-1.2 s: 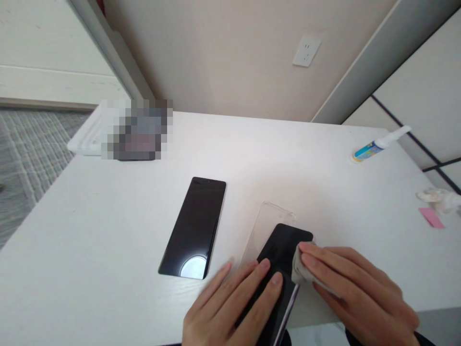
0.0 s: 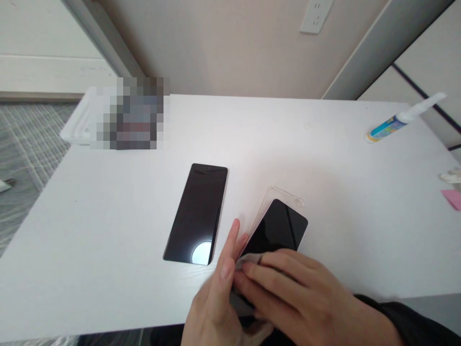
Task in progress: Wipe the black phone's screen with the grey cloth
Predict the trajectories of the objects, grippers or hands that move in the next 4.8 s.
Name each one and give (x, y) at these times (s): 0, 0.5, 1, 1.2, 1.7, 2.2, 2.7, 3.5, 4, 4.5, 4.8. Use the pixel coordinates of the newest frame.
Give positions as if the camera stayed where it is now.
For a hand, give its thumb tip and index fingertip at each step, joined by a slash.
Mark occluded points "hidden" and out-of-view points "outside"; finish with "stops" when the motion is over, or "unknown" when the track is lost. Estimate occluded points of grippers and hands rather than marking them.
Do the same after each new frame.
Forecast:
grey cloth: (249, 269) (285, 245) (270, 252) (290, 212) (260, 264) (298, 214) (282, 271) (270, 251) (295, 216) (279, 231) (281, 226)
left hand: (261, 291)/(229, 251) (270, 293)/(212, 249) (266, 290)/(213, 249) (265, 293)/(212, 252) (259, 289)/(216, 248) (263, 291)/(217, 251) (258, 284)/(223, 246) (258, 289)/(217, 242) (265, 288)/(217, 240) (260, 286)/(219, 238) (262, 294)/(212, 249)
right hand: (273, 276)/(250, 260) (287, 312)/(268, 262) (280, 345)/(256, 267) (273, 332)/(260, 238) (273, 327)/(247, 276) (283, 334)/(271, 240) (293, 339)/(265, 289) outside/(253, 273) (289, 338)/(269, 245) (278, 337)/(254, 259) (277, 338)/(255, 255)

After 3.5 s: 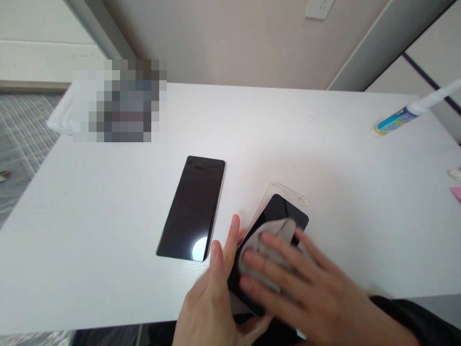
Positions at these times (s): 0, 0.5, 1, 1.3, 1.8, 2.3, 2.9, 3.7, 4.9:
black phone with lilac edges: (268, 255) (266, 254) (268, 254) (268, 254) (270, 254) (269, 254) (271, 252) (269, 253) (280, 269)
grey cloth: (267, 248) (295, 212) (278, 227) (280, 223) (258, 272) (280, 237) (260, 278) (297, 205) (306, 253)
left hand: (255, 287)/(210, 239) (262, 286)/(210, 237) (256, 284)/(212, 235) (259, 292)/(204, 246) (261, 291)/(213, 243) (265, 290)/(215, 244) (258, 286)/(218, 242) (267, 286)/(224, 239) (262, 312)/(265, 249)
right hand: outside/(249, 271) (286, 337)/(266, 242) (274, 337)/(251, 256) (273, 338)/(252, 252) outside/(247, 285) (278, 327)/(259, 257) (277, 325)/(251, 277) (281, 294)/(271, 231) (308, 301)/(283, 293)

